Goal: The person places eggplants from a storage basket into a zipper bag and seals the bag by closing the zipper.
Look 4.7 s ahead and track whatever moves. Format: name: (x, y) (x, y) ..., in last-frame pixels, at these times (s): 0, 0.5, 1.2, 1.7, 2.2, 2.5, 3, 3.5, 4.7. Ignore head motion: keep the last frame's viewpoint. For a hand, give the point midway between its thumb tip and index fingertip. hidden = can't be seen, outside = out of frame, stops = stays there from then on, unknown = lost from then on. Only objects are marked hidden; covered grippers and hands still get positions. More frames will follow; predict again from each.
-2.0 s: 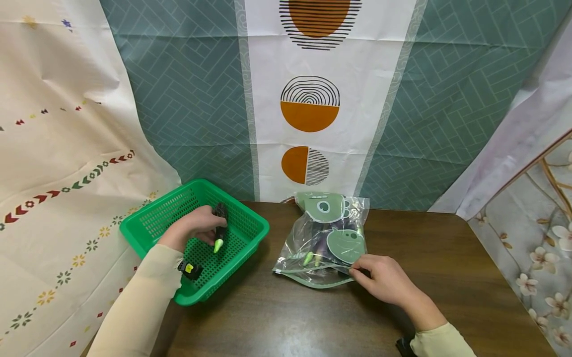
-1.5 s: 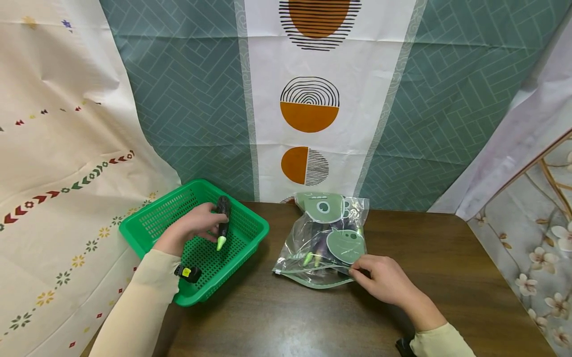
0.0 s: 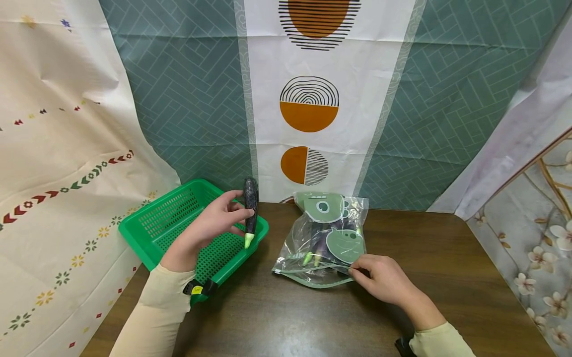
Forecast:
dark purple eggplant with green stem: (251, 209) (269, 221) (290, 242) (296, 254) (303, 267) (308, 276) (308, 283) (302, 283) (297, 274)
left hand: (246, 202) (265, 214) (287, 236) (295, 250) (302, 264) (306, 276) (306, 284) (301, 283) (292, 281)

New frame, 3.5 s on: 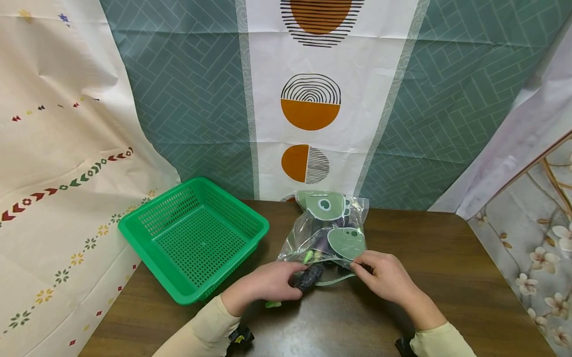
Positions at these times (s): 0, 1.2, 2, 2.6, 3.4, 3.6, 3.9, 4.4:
dark purple eggplant with green stem: (303, 282) (297, 273) (298, 267) (303, 262) (306, 254) (306, 253) (307, 252) (308, 248)

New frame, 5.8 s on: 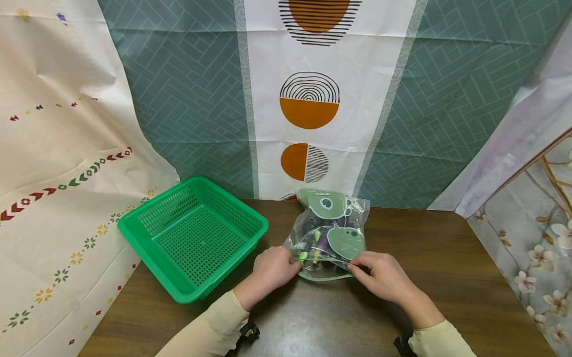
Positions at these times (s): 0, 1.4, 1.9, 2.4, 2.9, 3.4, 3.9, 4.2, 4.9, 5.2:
left hand: (291, 268) (281, 261) (283, 266) (284, 268) stops
right hand: (348, 270) (355, 265) (360, 263) (364, 267) (347, 268) (318, 269) (295, 271) (291, 270) stops

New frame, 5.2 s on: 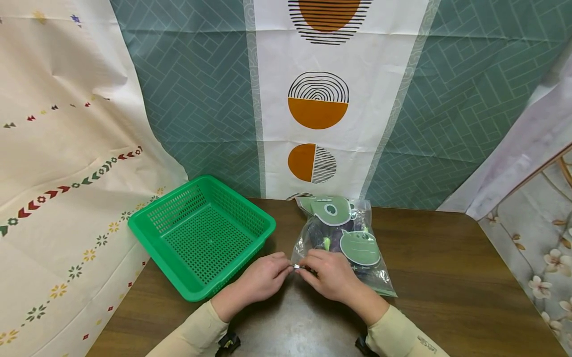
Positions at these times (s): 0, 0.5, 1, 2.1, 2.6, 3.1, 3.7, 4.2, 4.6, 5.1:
right hand: (296, 269) (297, 270) (300, 272) (313, 274) (320, 274) (329, 274) (342, 275) (353, 276) (360, 276) (369, 275)

